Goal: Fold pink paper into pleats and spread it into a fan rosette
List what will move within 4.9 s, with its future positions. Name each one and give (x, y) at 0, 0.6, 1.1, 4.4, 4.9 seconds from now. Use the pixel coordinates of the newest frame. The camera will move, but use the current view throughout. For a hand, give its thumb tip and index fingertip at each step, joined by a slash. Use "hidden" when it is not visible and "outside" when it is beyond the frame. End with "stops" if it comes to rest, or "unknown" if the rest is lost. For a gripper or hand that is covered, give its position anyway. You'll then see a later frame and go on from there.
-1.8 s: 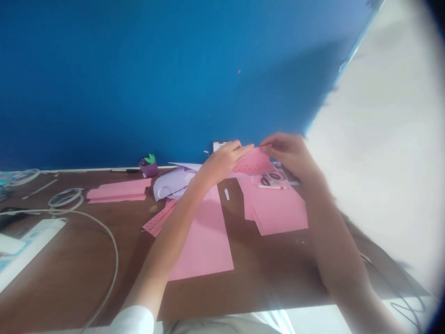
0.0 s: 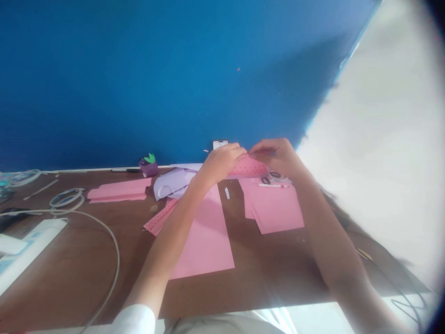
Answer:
left hand: (245, 155)/(246, 157) (240, 159)/(238, 161) (244, 160)/(237, 163) unknown
right hand: (253, 154)/(249, 156) (253, 155)/(248, 155) (258, 151)/(253, 155) (252, 163)/(249, 169) (250, 166)/(246, 171)

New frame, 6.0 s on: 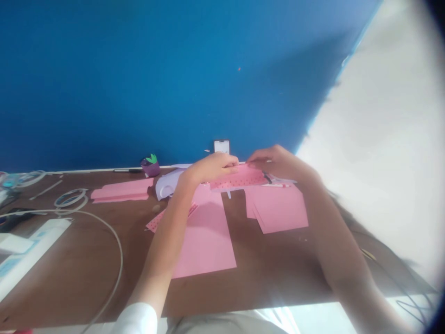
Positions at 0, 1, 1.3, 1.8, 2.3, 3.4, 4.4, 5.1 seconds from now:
pink paper with red dotted pattern and lavender edge: (238, 177) (241, 175) (243, 178) (243, 176) (242, 169) (248, 161) (247, 161) (244, 166)
left hand: (239, 169)/(231, 174) (242, 168)/(237, 168) (241, 172)/(238, 171) (242, 174)/(239, 171) (246, 167)/(242, 166) (238, 164)/(233, 165) (241, 158)/(241, 161) (251, 154)/(245, 167)
right hand: (252, 163)/(248, 167) (256, 163)/(255, 163) (255, 161)/(255, 164) (258, 158)/(256, 160) (257, 155)/(258, 157) (265, 142)/(266, 144) (261, 142)/(265, 140) (258, 154)/(255, 133)

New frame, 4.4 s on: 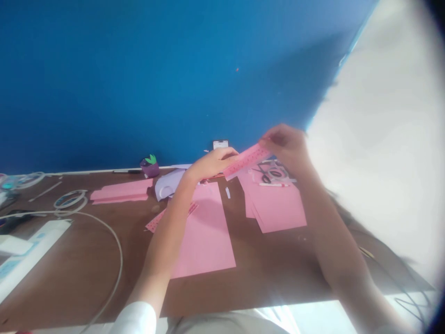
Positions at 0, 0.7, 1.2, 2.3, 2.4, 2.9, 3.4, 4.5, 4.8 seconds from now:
pink paper with red dotted pattern and lavender edge: (246, 161) (243, 165) (246, 168) (248, 158) (248, 160) (247, 169) (246, 165) (249, 166) (248, 170)
left hand: (240, 157)/(240, 161) (250, 153)/(244, 166) (257, 158)/(248, 169) (253, 147)/(247, 155) (253, 148)/(247, 160) unknown
right hand: (260, 142)/(264, 140) (257, 153)/(254, 133) (257, 149)/(252, 143) (256, 150)/(254, 129) (257, 149)/(254, 131) (256, 147)/(257, 150) (256, 147)/(252, 138) (257, 149)/(259, 152) (258, 147)/(260, 150)

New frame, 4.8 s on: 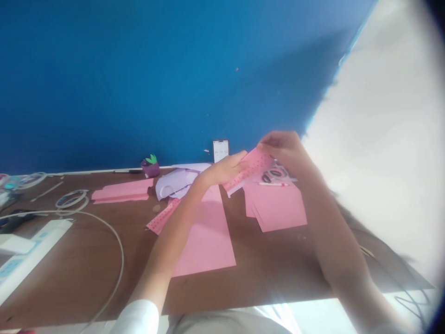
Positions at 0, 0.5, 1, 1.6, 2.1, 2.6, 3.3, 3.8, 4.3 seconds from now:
pink paper with red dotted pattern and lavender edge: (248, 169) (245, 158) (249, 159) (250, 160) (252, 161) (252, 160) (251, 163) (248, 162) (247, 163)
left hand: (250, 159)/(244, 167) (246, 152)/(239, 162) (251, 153)/(245, 162) (257, 150)/(250, 155) unknown
right hand: (258, 146)/(259, 149) (260, 150)/(257, 127) (254, 152)/(256, 125) (256, 156)/(256, 125) (264, 138)/(261, 120) (254, 159)/(255, 123) (262, 142)/(261, 122) (260, 146)/(258, 125) (255, 153)/(252, 128)

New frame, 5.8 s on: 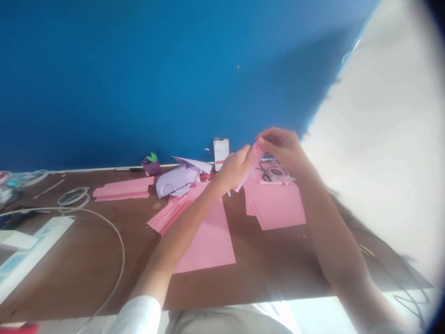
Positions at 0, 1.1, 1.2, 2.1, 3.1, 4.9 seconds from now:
left hand: (258, 148)/(251, 162) (256, 145)/(249, 162) (258, 146)/(248, 162) (257, 151)/(255, 163) (258, 166)/(266, 159) (251, 157)/(254, 160)
right hand: (257, 141)/(257, 143) (257, 142)/(257, 146) (257, 142)/(257, 146) (262, 139)/(263, 144) (265, 139)/(269, 144) (274, 150)/(261, 138)

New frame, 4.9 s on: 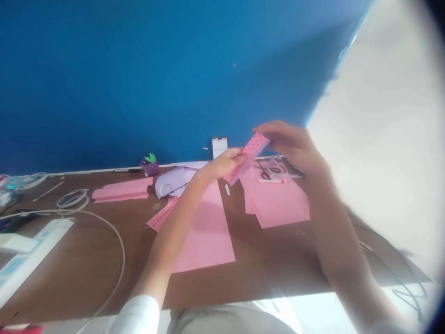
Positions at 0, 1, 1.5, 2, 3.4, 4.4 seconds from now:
left hand: (249, 155)/(252, 159) (254, 162)/(257, 156) (257, 154)/(257, 163) (258, 157)/(254, 160) (251, 158)/(245, 167) (251, 157)/(249, 157)
right hand: (271, 147)/(258, 136) (255, 143)/(257, 133) (255, 142)/(253, 137) (255, 143)/(254, 134) (257, 147)/(257, 145) (254, 142)/(254, 143)

